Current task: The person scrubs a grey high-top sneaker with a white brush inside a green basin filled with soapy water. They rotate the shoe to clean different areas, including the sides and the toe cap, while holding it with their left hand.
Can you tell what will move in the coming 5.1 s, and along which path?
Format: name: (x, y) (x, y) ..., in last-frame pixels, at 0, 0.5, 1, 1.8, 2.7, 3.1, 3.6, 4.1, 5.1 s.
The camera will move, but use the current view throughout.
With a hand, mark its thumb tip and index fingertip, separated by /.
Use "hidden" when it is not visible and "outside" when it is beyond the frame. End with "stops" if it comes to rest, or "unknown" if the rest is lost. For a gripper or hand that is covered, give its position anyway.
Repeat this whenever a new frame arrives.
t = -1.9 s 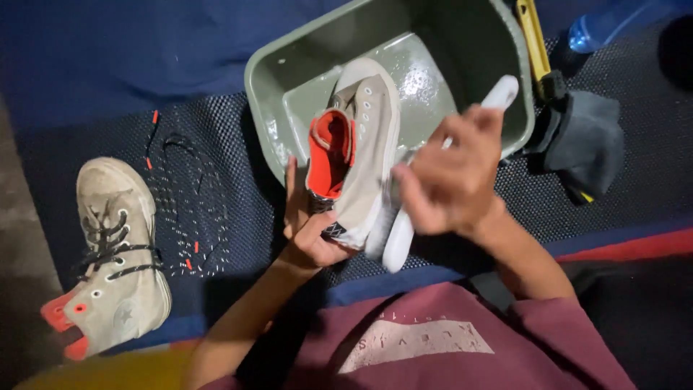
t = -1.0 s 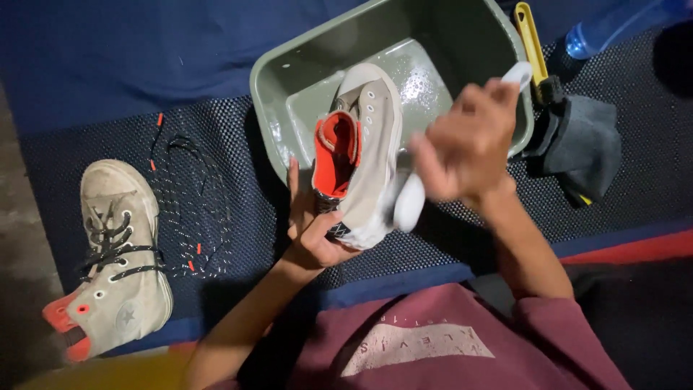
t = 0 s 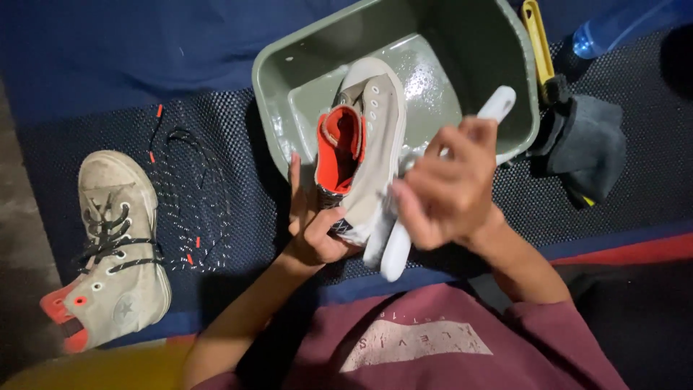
grey unlaced high-top sneaker with orange lining: (362, 152) (364, 153) (368, 152) (435, 119) (450, 110) (455, 106) (459, 105) (464, 98) (470, 104)
white long-handled scrub brush: (436, 188) (454, 159) (463, 154) (531, 158) (539, 191) (566, 172) (572, 188) (555, 199) (601, 152)
left hand: (378, 233)/(336, 214) (380, 229)/(341, 214) (383, 225)/(347, 211) (440, 169)/(444, 168) (482, 163)/(477, 161) (502, 158)/(498, 156) (471, 156)/(484, 134) (485, 160)/(486, 145) (479, 162)/(481, 152)
right hand: (411, 170)/(432, 193) (419, 145)/(444, 173) (424, 152)/(448, 179) (504, 137)/(519, 176) (537, 152)/(541, 195) (563, 148)/(559, 188) (568, 151)/(560, 193) (550, 165)/(547, 199) (582, 124)/(582, 162)

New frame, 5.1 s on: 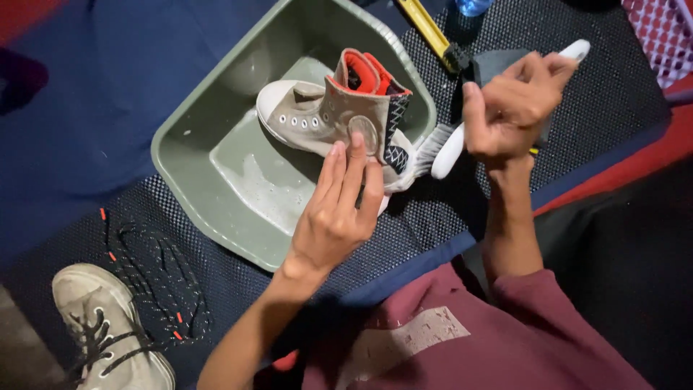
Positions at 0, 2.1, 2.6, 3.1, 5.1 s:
grey unlaced high-top sneaker with orange lining: (344, 121) (338, 123) (338, 126) (339, 121) (279, 118)
white long-handled scrub brush: (496, 116) outside hidden hidden hidden
translucent blue spray bottle: (474, 5) (474, 5) (474, 5) hidden outside
left hand: (376, 170)/(373, 161) (376, 171)/(370, 164) (369, 178)/(372, 161) (379, 177)/(370, 165) (328, 184)/(264, 206)
right hand: (467, 96)/(484, 130) outside unknown

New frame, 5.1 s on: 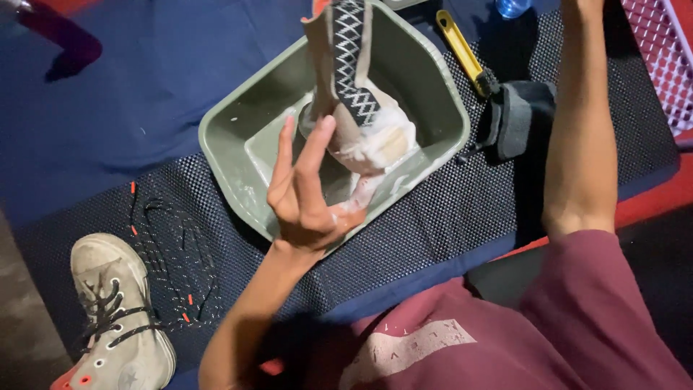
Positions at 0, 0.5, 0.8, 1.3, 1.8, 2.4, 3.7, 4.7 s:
grey unlaced high-top sneaker with orange lining: (355, 108) (372, 112) (364, 113) (365, 112) (366, 113) (366, 113) (388, 119) (366, 126)
white long-handled scrub brush: hidden hidden hidden hidden hidden outside hidden (488, 94)
left hand: (380, 178)/(343, 181) (412, 194)/(367, 154) (398, 189)/(359, 153) (399, 188)/(356, 153) (397, 187)/(358, 153) (396, 192)/(358, 154) (446, 116)/(453, 114) (438, 141)/(378, 111)

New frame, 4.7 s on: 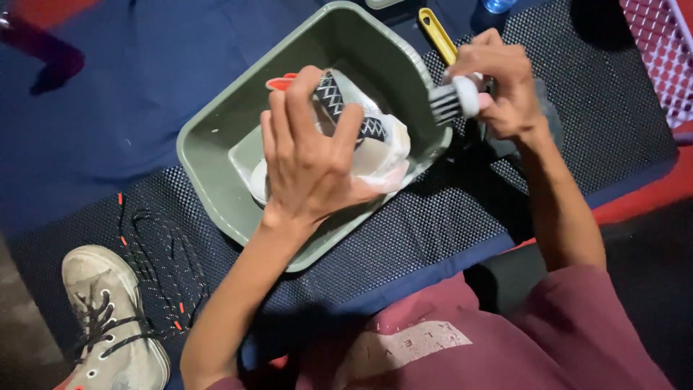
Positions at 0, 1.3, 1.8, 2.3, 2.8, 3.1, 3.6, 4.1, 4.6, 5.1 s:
grey unlaced high-top sneaker with orange lining: (334, 135) (326, 135) (310, 121) (318, 121) (318, 122) (309, 109) (307, 111) (316, 125) (316, 122) (306, 114)
white long-handled scrub brush: (463, 95) (447, 105) (435, 122) (422, 94) (437, 126) (432, 124) (429, 115) (430, 114) (430, 114) (430, 121)
left hand: (408, 148)/(345, 119) (343, 105)/(353, 120) (312, 85)/(328, 94) (328, 84)/(338, 90) (327, 84)/(343, 97) (322, 74)/(319, 81) (326, 79)/(320, 79) (349, 88)/(345, 96) (347, 95)/(347, 96) (320, 71)/(332, 84)
right hand: (480, 106)/(448, 90) (413, 106)/(397, 43) (410, 118)/(402, 56) (394, 87)/(383, 27) (416, 129)/(402, 70) (407, 123)/(396, 62) (407, 111)/(397, 51) (406, 107)/(395, 52) (408, 109)/(398, 50) (412, 118)/(402, 60)

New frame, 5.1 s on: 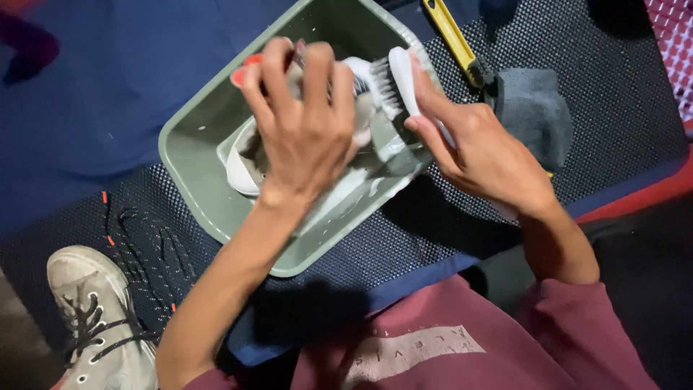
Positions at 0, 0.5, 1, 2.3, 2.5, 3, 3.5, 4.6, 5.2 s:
grey unlaced high-top sneaker with orange lining: (298, 117) (294, 117) (305, 125) (302, 121) (290, 112) (285, 105) (290, 119) (295, 123) (288, 115)
left hand: (314, 70)/(327, 84) (318, 77)/(323, 82) (351, 93)/(349, 99) (352, 92)/(341, 97) (298, 59)/(312, 78) (310, 66)/(300, 75) (329, 89)/(324, 75) (385, 142)/(335, 96) (324, 83)/(313, 72)

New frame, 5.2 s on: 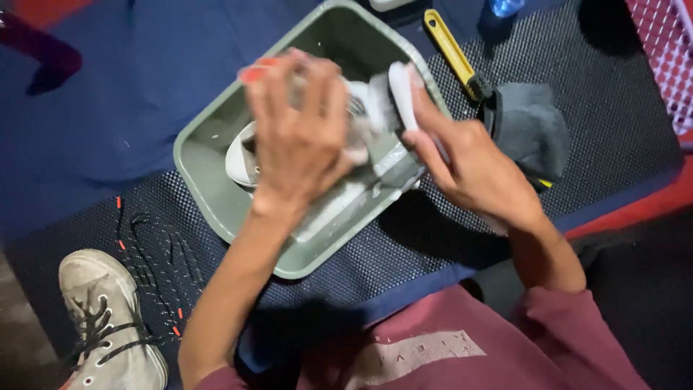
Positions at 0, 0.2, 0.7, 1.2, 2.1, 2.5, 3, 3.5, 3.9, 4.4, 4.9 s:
grey unlaced high-top sneaker with orange lining: (301, 121) (310, 130) (305, 122) (299, 109) (291, 107) (315, 137) (365, 167) (350, 176) (348, 175) (346, 176) (341, 176)
white long-handled scrub brush: (433, 139) (435, 139) (434, 138) (433, 147) (402, 170) (450, 94) (549, 142) (496, 191) (493, 189) (476, 204) (469, 198)
left hand: (335, 92)/(325, 82) (395, 145)/(347, 111) (388, 139)/(336, 99) (371, 134)/(308, 92) (363, 130)/(285, 81) (352, 111)/(339, 107) (412, 170)/(407, 167) (396, 195)/(393, 186) (374, 191)/(395, 184) (388, 196)/(391, 185) (397, 200)/(389, 182)
right hand: (411, 134)/(405, 69) (410, 132)/(402, 69) (412, 132)/(405, 66) (409, 143)/(403, 79) (381, 166)/(395, 99) (440, 106)/(477, 30) (550, 164)/(608, 165) (489, 243)/(467, 190) (460, 232)/(452, 205) (432, 251)/(435, 223) (441, 238)/(439, 213)

